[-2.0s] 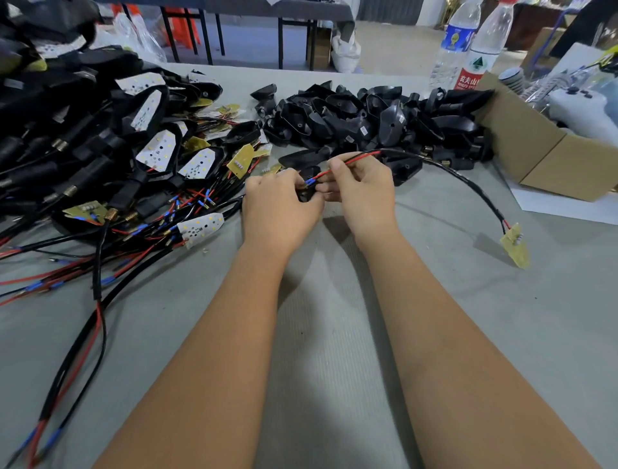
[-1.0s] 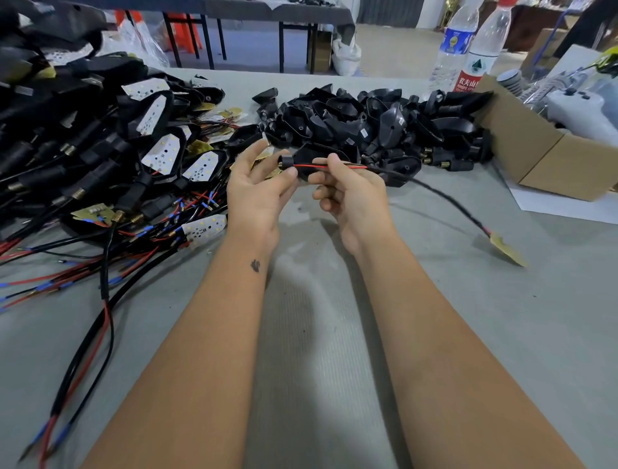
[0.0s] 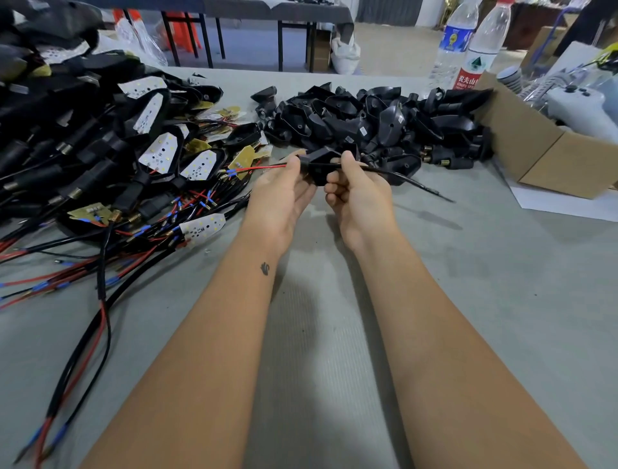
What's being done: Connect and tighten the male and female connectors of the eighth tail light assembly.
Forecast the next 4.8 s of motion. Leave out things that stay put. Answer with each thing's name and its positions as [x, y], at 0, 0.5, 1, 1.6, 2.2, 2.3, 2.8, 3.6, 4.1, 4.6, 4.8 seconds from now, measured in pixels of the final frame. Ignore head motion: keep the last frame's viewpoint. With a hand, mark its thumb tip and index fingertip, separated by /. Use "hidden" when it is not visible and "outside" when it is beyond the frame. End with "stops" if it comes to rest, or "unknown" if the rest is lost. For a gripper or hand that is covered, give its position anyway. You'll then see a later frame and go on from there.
cable with white LED board: [348, 166] [348, 168] [319, 160] [284, 158] [248, 152] [242, 153] [224, 157] [206, 143] [206, 148] [207, 153] [210, 147]
black tail light housing: [321, 164] [317, 166] [314, 163] [308, 161] [280, 147] [285, 150] [308, 161] [303, 168] [310, 175] [314, 176] [315, 179]
left hand: [291, 160]/[306, 156] [293, 157]/[305, 155] [271, 153]/[294, 155] [265, 152]/[284, 150] [222, 149]/[246, 147] [228, 147]/[251, 148] [260, 147]/[283, 155] [283, 149]/[302, 154] [268, 152]/[287, 156] [305, 176]/[298, 159] [288, 152]/[301, 152]
right hand: [343, 156]/[332, 164] [332, 159]/[327, 169] [348, 155]/[338, 160] [342, 159]/[341, 164] [364, 155]/[375, 152] [368, 161]/[360, 158] [366, 157]/[355, 154] [325, 170]/[323, 173] [328, 164]/[320, 162] [320, 181]/[320, 181] [320, 179]/[326, 166]

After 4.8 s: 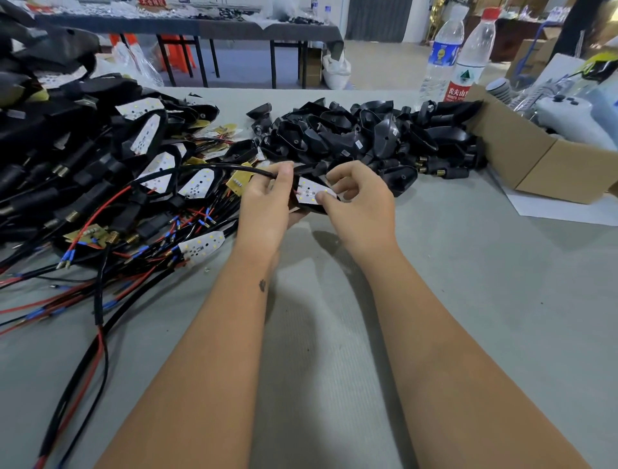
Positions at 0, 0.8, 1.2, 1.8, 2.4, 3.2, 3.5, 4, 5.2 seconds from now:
cable with white LED board: [208, 165] [331, 177] [314, 224] [283, 252] [296, 273] [286, 283] [289, 288] [288, 289] [284, 293]
black tail light housing: [314, 193] [324, 267] [338, 314] [353, 346] [330, 397] [330, 408] stops
black connector stem with brass tip: hidden hidden [369, 188] [369, 188] [362, 196] [349, 170] [337, 172] stops
left hand: [286, 168]/[298, 167] [344, 208]/[335, 232] [253, 161]/[282, 169] [261, 173]/[283, 171] [286, 189]/[298, 182] [293, 180]/[297, 183] [295, 179]/[299, 184] [298, 179]/[304, 186] [294, 177]/[301, 181]
right hand: [318, 193]/[324, 180] [328, 177]/[319, 190] [304, 221]/[301, 225] [288, 248]/[295, 257] [360, 204]/[357, 198] [347, 165]/[349, 171] [330, 174]/[330, 171] [328, 176]/[329, 176] [337, 176]/[336, 169]

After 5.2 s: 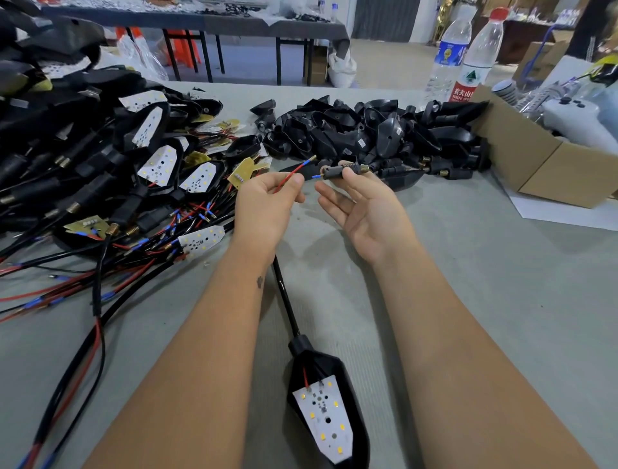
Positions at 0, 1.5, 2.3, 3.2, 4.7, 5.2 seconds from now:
cable with white LED board: [283, 290] [288, 276] [301, 265] [312, 265] [317, 271] [322, 279]
black tail light housing: [327, 408] [321, 392] [316, 391] [314, 400] [316, 412] [324, 422]
black connector stem with brass tip: [340, 172] [321, 182] [319, 184] [330, 184] stops
left hand: [297, 173]/[303, 178] [303, 174]/[310, 190] [261, 150]/[273, 143] [274, 159]/[291, 170] [299, 172]/[305, 187] [304, 173]/[315, 193]
right hand: [339, 174]/[338, 167] [354, 171]/[354, 166] [337, 180]/[342, 177] [339, 177]/[349, 169] [338, 174]/[348, 176] [334, 173]/[341, 172]

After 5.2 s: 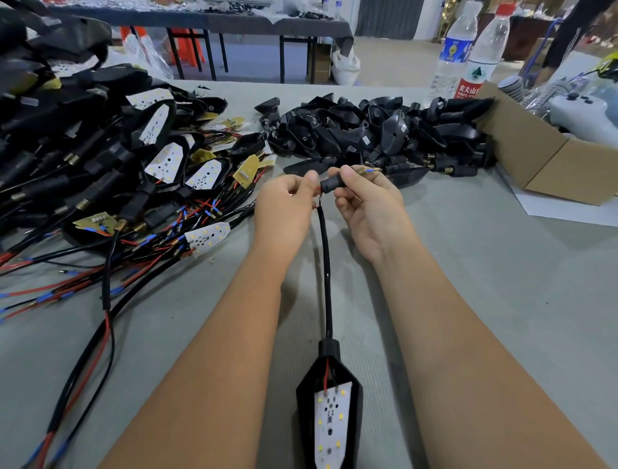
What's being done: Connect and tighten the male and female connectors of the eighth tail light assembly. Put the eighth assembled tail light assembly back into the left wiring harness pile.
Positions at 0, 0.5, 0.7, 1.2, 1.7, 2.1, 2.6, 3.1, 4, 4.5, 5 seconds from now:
cable with white LED board: [327, 276] [326, 272] [326, 272] [305, 265] [307, 249] [304, 225] [304, 222] [307, 222] [329, 149] [252, 122] [272, 175]
black tail light housing: [329, 416] [327, 412] [327, 412] [329, 387] [312, 362] [296, 337] [300, 335] [292, 343] [282, 227] [321, 185] [381, 172]
black connector stem with brass tip: [334, 182] [331, 178] [333, 176] [339, 174] [360, 170] [350, 186] [342, 188] [342, 190] [304, 170] [277, 150] [312, 172]
left hand: [310, 170]/[320, 190] [311, 180]/[313, 174] [309, 180]/[310, 181] [321, 197]/[325, 188] [324, 196]/[332, 188] [324, 195]/[335, 187] [317, 205]/[326, 177] [332, 191]/[340, 208] [294, 179]/[309, 188] [288, 164]/[300, 160] [284, 185]/[289, 171]
right hand: [339, 170]/[346, 169] [337, 174]/[343, 168] [338, 173]/[344, 171] [344, 170]/[351, 170] [366, 161]/[368, 159] [351, 172]/[352, 174] [352, 162]/[336, 173] [366, 163]/[349, 170] [360, 169]/[353, 171] [310, 197]/[316, 183] [371, 159]/[372, 168]

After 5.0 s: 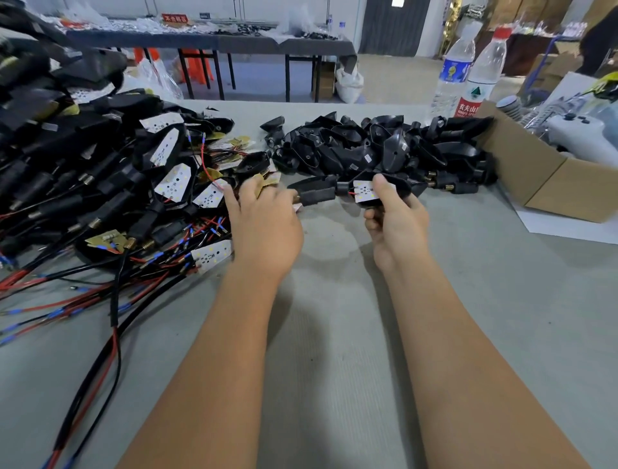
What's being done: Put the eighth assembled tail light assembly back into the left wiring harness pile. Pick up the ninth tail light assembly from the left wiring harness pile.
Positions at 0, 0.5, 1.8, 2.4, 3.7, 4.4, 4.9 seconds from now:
cable with white LED board: [275, 193] [273, 169] [94, 178] stops
black tail light housing: [381, 191] [395, 165] [176, 131] stops
black connector stem with brass tip: [314, 191] [344, 170] [119, 163] stops
cable with white LED board: hidden hidden hidden [228, 215] [372, 195] [380, 189] [442, 190]
black tail light housing: [314, 188] [314, 188] [314, 188] [314, 188] [314, 188] [314, 188] [332, 199]
left hand: [287, 203]/[292, 190] [327, 148]/[317, 156] [285, 208]/[287, 190] [274, 197]/[280, 183] [311, 207]/[304, 228] [290, 199]/[288, 204] [337, 220]/[347, 202]
right hand: [371, 179]/[373, 187] [397, 165]/[388, 170] [322, 203]/[311, 205] [312, 204]/[302, 215] [398, 182]/[387, 178] [328, 180]/[314, 185] [382, 178]/[371, 185]

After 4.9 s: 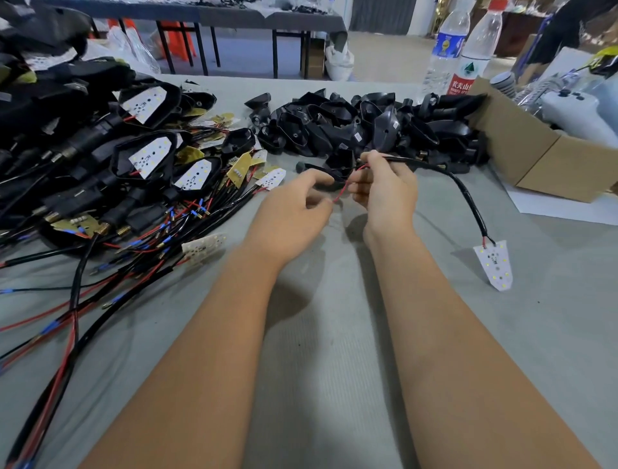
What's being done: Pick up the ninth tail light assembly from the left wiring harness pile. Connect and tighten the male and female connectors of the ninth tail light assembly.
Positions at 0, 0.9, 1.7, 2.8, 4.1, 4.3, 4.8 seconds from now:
cable with white LED board: [435, 168] [402, 144] [421, 148] [424, 152] [382, 173] [375, 168] [322, 162]
black tail light housing: [319, 175] [307, 181] [307, 198] [304, 196] [296, 169] [301, 167] [313, 166]
left hand: [326, 200]/[336, 181] [283, 178]/[283, 166] [304, 177]/[308, 172] [301, 205]/[304, 181] [256, 159]/[280, 144] [251, 158]/[275, 150] [275, 160]/[297, 154]
right hand: [372, 155]/[361, 163] [343, 159]/[338, 177] [320, 169]/[317, 173] [317, 184]/[324, 179] [311, 161]/[312, 178] [352, 157]/[349, 162] [336, 154]/[327, 166]

